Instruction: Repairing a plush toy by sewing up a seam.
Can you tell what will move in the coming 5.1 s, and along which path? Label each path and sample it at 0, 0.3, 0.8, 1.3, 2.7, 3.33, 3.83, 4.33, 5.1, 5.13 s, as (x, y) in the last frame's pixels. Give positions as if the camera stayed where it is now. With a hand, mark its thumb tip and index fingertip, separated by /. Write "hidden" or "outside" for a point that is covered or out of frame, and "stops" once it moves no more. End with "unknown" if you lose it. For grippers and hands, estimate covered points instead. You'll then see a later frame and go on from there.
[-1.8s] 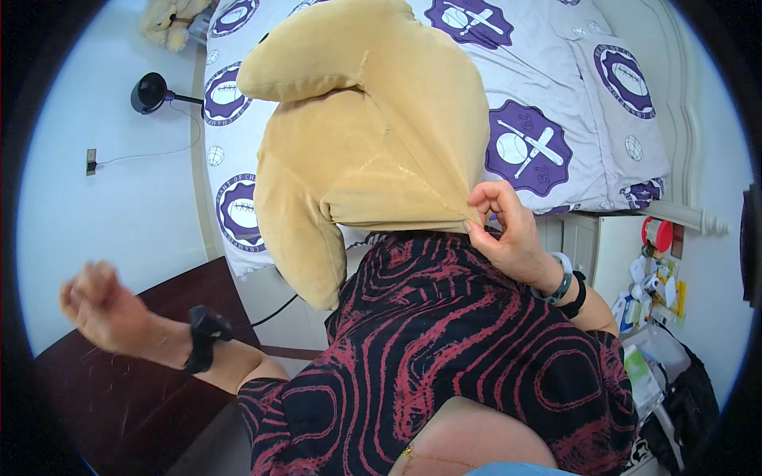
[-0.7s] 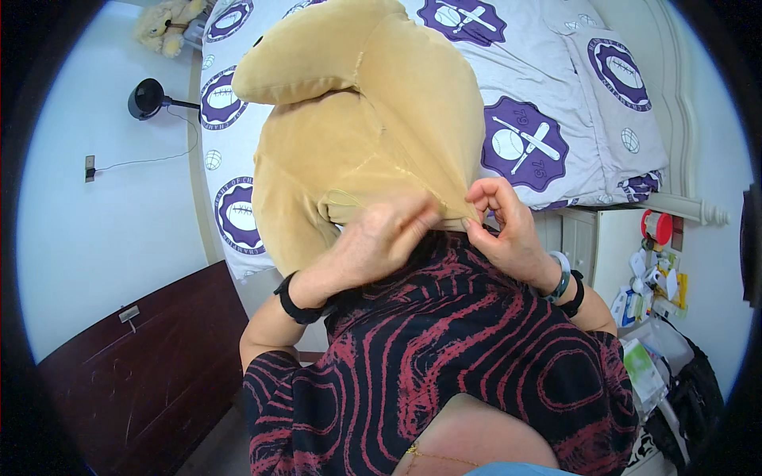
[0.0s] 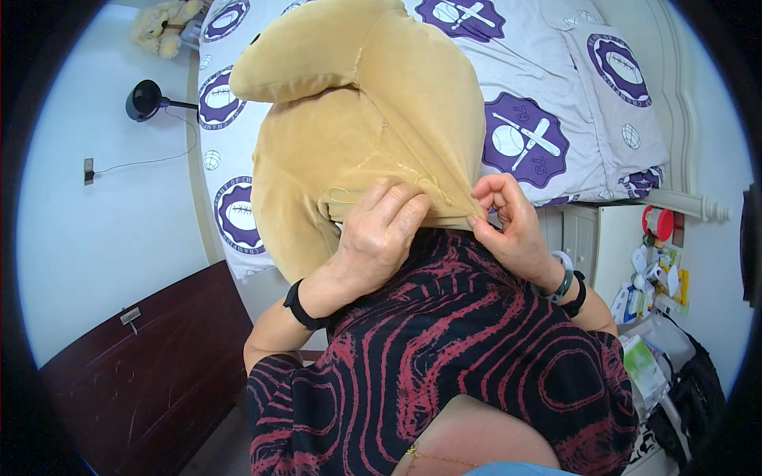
sewing needle with yellow thread: (429, 200) (437, 206) (442, 203) (442, 201) (445, 207) (446, 212) (445, 215) (445, 218) (435, 210) (435, 210)
left hand: (414, 211)/(429, 198) (419, 216)/(430, 206) (424, 213)/(434, 202) (425, 213)/(436, 200) (437, 202)/(438, 198) (437, 208)/(434, 206) (437, 212)/(435, 210) (436, 216)/(435, 213) (424, 202)/(423, 203) (427, 204)/(425, 205)

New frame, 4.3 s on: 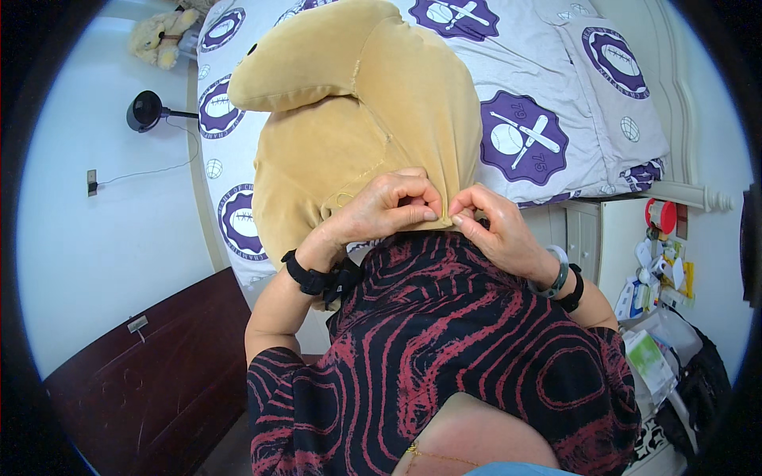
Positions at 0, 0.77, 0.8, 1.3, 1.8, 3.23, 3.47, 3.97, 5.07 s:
tan plush bear with striped shirt: (362, 137) (355, 134) (355, 135) (351, 133) (347, 135) (345, 135) (341, 137) (350, 131) (352, 132)
sewing needle with yellow thread: (442, 218) (432, 211) (431, 211) (429, 198) (440, 199) (217, 223) (353, 158) (374, 160) (358, 163)
left hand: (432, 216)/(432, 213) (421, 203)/(420, 204) (423, 205)/(421, 205) (419, 201)/(422, 188) (430, 215)/(439, 202) (212, 233)/(215, 219) (352, 165)/(344, 157) (374, 159)/(367, 157) (355, 167)/(349, 161)
right hand: (457, 216)/(458, 210) (450, 213)/(447, 210) (449, 213)/(445, 211) (444, 203)/(437, 202) (442, 199)/(435, 196) (461, 215)/(463, 189) (462, 217)/(465, 192) (470, 215)/(475, 191) (466, 200)/(462, 197)

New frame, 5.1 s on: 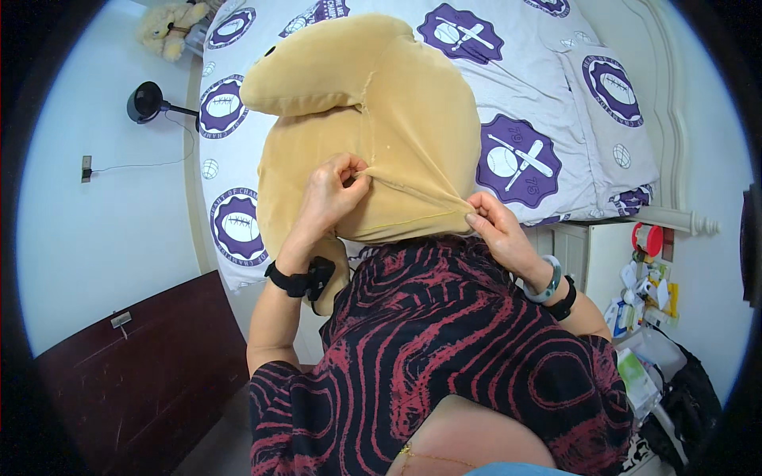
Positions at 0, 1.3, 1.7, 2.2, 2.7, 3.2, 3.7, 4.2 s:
sewing needle with yellow thread: (367, 174) (309, 195) (409, 185) (434, 190) (433, 178) stops
left hand: (363, 177)/(358, 171) (301, 203)/(309, 184) (400, 197)/(400, 186) (422, 189)/(418, 190) (427, 177)/(428, 177) (427, 172)/(427, 173) stops
right hand: (468, 216)/(463, 213) (448, 190)/(449, 167) (439, 184)/(437, 167) (447, 181)/(449, 181) (437, 188)/(436, 189) (439, 176)/(429, 182) (436, 183)/(432, 181) (457, 183)/(453, 171)

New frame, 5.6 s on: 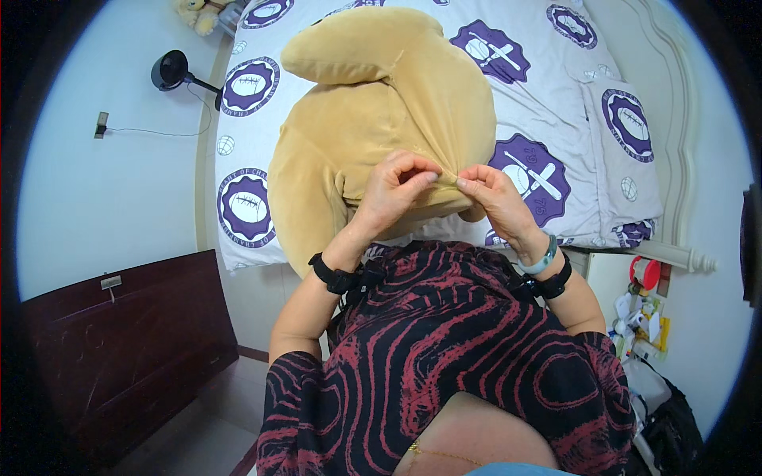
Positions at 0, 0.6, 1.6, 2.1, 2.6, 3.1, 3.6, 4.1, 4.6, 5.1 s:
sewing needle with yellow thread: (443, 176) (451, 182) (446, 171) (450, 180) (393, 267) (393, 188) (440, 177) (357, 120) (211, 107) (157, 126)
left hand: (433, 176)/(436, 169) (441, 185)/(440, 177) (445, 159)/(439, 157) (446, 198)/(445, 197) (383, 285)/(384, 279) (378, 200)/(382, 188) (436, 177)/(433, 180) (347, 107)/(355, 116) (205, 105)/(205, 120) (155, 130)/(160, 129)
right hand: (461, 180)/(458, 182) (460, 182)/(460, 184) (454, 187)/(453, 190) (456, 174)/(451, 177) (460, 147)/(448, 151) (442, 161)/(440, 160) (443, 181)/(445, 177) (448, 195)/(452, 198) (461, 209)/(466, 207) (463, 211)/(464, 208)

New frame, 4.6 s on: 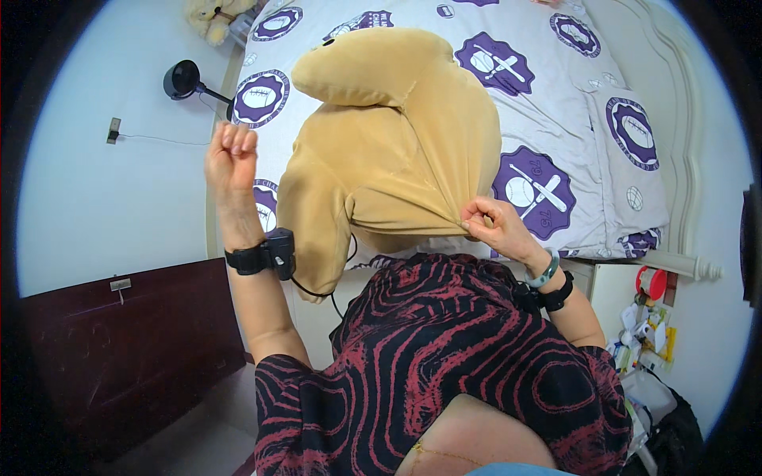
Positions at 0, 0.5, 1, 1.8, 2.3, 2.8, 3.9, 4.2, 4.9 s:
tan plush bear with striped shirt: (388, 154) (386, 153) (385, 153) (396, 150) (390, 147) (377, 164) (385, 156) (379, 145) (379, 144)
sewing needle with yellow thread: (226, 124) (175, 141) (154, 178) (303, 169) (346, 129) stops
scissors with light blue handles: hidden hidden hidden hidden hidden (294, 230) (306, 245) (298, 279) (318, 213)
left hand: (220, 121)/(221, 136) (172, 144)/(177, 143) (150, 183)/(159, 181) (282, 151)/(273, 134) (302, 140)/(284, 104) (284, 267)/(282, 260) (300, 247)/(301, 244) (292, 290)/(293, 289) (306, 236)/(297, 215)
right hand: (465, 224)/(470, 222) (467, 226)/(468, 222) (468, 226)/(465, 221) (463, 211)/(461, 206) (464, 204)/(458, 196) (508, 193)/(506, 193) (528, 207)/(525, 208) (509, 196)/(504, 196) (476, 192)/(474, 191)

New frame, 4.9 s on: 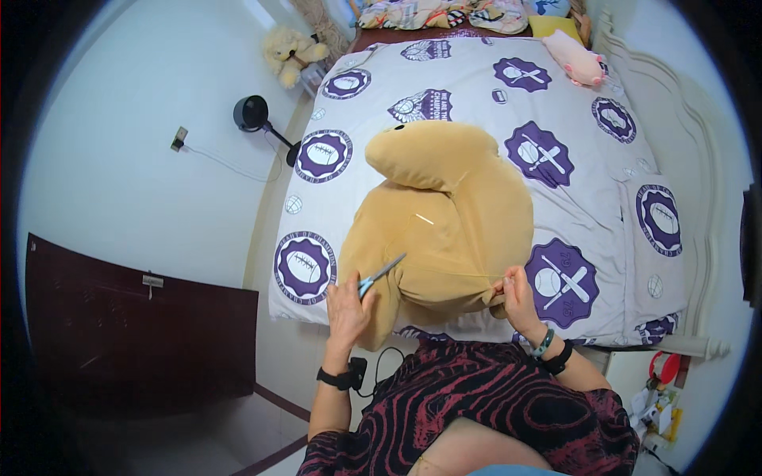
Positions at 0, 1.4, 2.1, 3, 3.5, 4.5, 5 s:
tan plush bear with striped shirt: (436, 228) (438, 233) (438, 232) (419, 210) stops
sewing needle with yellow thread: (424, 219) (424, 219) (424, 219) (425, 238) (402, 230) (370, 296) (362, 303)
scissors with light blue handles: (376, 276) (455, 319) (463, 313) (310, 277) (310, 266) hidden hidden
left hand: (361, 293)/(357, 274) (452, 342)/(452, 345) (464, 339)/(463, 337) (321, 291)/(311, 284) (425, 311)/(434, 290) (348, 301)/(352, 301) (349, 304)/(353, 304)
right hand: (507, 277)/(506, 277) (501, 279)/(495, 282) (501, 278)/(496, 282) (502, 304)/(501, 307) (459, 328)/(461, 324) (517, 404)/(524, 399) outside

